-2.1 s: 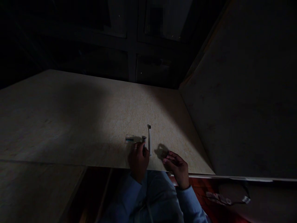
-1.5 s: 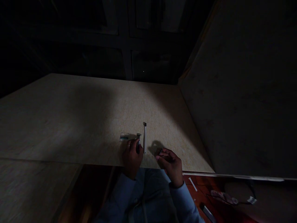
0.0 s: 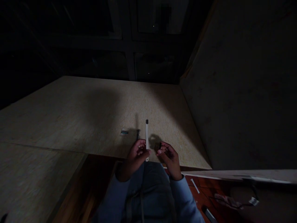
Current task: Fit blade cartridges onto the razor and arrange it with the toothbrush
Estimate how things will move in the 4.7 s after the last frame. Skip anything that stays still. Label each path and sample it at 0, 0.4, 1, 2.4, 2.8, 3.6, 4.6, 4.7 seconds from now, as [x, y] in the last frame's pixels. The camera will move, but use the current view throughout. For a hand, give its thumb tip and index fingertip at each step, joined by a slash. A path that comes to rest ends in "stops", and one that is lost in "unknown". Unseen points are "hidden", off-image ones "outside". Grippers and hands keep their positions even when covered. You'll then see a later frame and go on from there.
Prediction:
white toothbrush: [147, 140] [147, 146] [149, 147] [150, 157] [153, 160] [153, 160] [145, 153] [148, 150]
dark green blade cartridge: [159, 146] [159, 147] [162, 150] [161, 152] [164, 153] [163, 153] [162, 151] [161, 151]
left hand: [151, 151]/[148, 146] [148, 161]/[151, 152] [146, 151]/[151, 148] [146, 165]/[150, 156] [149, 168]/[153, 159] [150, 168]/[154, 158] [151, 157]/[151, 157] [154, 153]/[153, 156]
right hand: [159, 151]/[160, 144] [159, 152]/[160, 145] [164, 155]/[160, 146] [163, 157]/[161, 148] [163, 156]/[162, 147] [163, 156]/[162, 148] [160, 154]/[162, 149] [158, 154]/[161, 149]

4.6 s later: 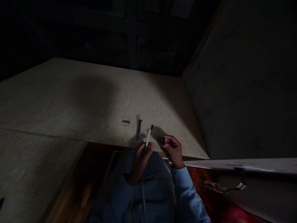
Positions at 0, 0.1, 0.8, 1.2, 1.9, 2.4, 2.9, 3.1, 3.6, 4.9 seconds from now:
white toothbrush: [148, 142] [151, 139] [153, 135] [151, 134] [155, 133] [154, 138] [157, 143] [158, 146] [155, 143] [156, 145]
left hand: [154, 146]/[153, 146] [157, 142]/[155, 145] [160, 140]/[151, 150] [157, 136]/[154, 144] [161, 134]/[160, 143] [152, 142]/[154, 148] [154, 149]/[158, 148] [155, 151]/[159, 153] [153, 149]/[155, 148] [154, 150]/[155, 147]
right hand: [162, 144]/[163, 138] [161, 144]/[163, 139] [158, 144]/[162, 139] [164, 139]/[163, 140] [160, 149]/[160, 138] [166, 142]/[165, 134] [168, 139]/[165, 133] [168, 140]/[166, 133] [167, 142]/[165, 135] [170, 143]/[166, 135]

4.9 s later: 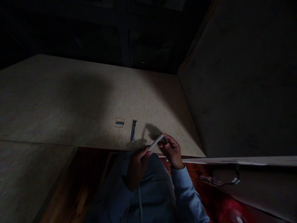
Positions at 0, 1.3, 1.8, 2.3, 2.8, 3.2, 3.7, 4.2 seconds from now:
white toothbrush: [152, 146] [147, 143] [154, 144] [171, 133] [170, 130] [167, 129] [167, 133] [167, 133]
dark green blade cartridge: [164, 140] [164, 137] [172, 138] [195, 138] [192, 137] stops
left hand: [150, 152]/[152, 148] [148, 145]/[147, 147] [153, 146]/[151, 148] [169, 134]/[168, 127] [171, 135]/[172, 129] [170, 134]/[168, 133] [173, 133]/[170, 130] [144, 132]/[147, 128]
right hand: [166, 144]/[163, 135] [162, 142]/[163, 133] [171, 142]/[171, 134] [194, 139]/[190, 135] [192, 140]/[188, 136] [192, 140]/[188, 137] [189, 145]/[186, 142] [158, 142]/[154, 144]

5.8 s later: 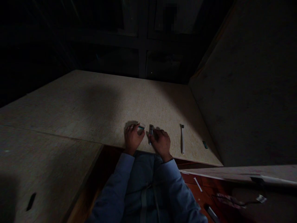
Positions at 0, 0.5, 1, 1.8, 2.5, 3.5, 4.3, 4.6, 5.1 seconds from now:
metal razor handle: [151, 134] [152, 134] [155, 133] [155, 132] [162, 131] [162, 132] [166, 132] [169, 134] [168, 135]
green-striped blade cartridge: [141, 128] [143, 128] [143, 128] [145, 123] [153, 127] [155, 127] [161, 131] stops
left hand: [143, 131]/[140, 125] [144, 130]/[143, 126] [144, 129]/[145, 128] [145, 124]/[145, 125] [153, 126]/[154, 123] [155, 127]/[155, 125] [159, 132]/[158, 131] [159, 133]/[159, 131] [164, 134]/[161, 131]
right hand: [150, 135]/[153, 131] [151, 135]/[153, 132] [153, 136]/[154, 130] [153, 135]/[154, 130] [162, 133]/[161, 129] [161, 135]/[160, 131] [165, 133]/[164, 134] [162, 134]/[162, 134] [162, 136]/[161, 138]

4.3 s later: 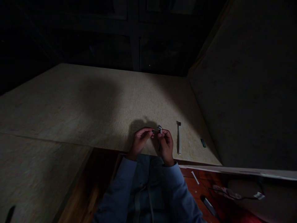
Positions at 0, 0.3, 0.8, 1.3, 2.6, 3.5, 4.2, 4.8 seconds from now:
metal razor handle: [160, 133] [163, 135] [162, 136] [160, 135] [159, 142] stops
green-striped blade cartridge: [155, 131] [156, 132] [155, 133] [148, 132] [154, 138] stops
left hand: [152, 132]/[152, 130] [153, 133]/[154, 131] [157, 134]/[155, 131] [148, 134]/[150, 128] [156, 148]/[155, 134] [156, 147]/[155, 135] [156, 143]/[157, 136] [156, 144]/[156, 134]
right hand: [159, 133]/[158, 134] [156, 135]/[157, 134] [156, 136]/[155, 138] [157, 137]/[153, 134] [159, 144]/[156, 140] stops

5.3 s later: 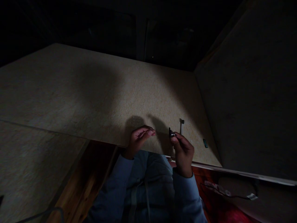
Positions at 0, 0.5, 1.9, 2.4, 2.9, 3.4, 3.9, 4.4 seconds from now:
metal razor handle: [174, 136] [191, 144] [198, 139] stops
green-striped blade cartridge: [170, 132] [197, 134] [195, 128] [195, 128] [195, 128] [195, 128] hidden hidden
clear plastic cartridge case: [135, 120] [135, 120] [135, 120] [135, 120] [135, 120] [154, 123] [170, 117] [183, 112]
left hand: [154, 133]/[155, 134] [150, 128]/[151, 131] [157, 133]/[155, 135] [149, 133]/[148, 134] [136, 130]/[134, 113] [160, 132]/[160, 119] [212, 131]/[208, 125] [204, 124]/[198, 118]
right hand: [171, 138]/[170, 135] [196, 138]/[186, 134] [196, 135]/[193, 133] [207, 146]/[203, 142] [205, 145]/[203, 143] [209, 152]/[205, 147] [209, 158]/[206, 151] [209, 156]/[206, 150]

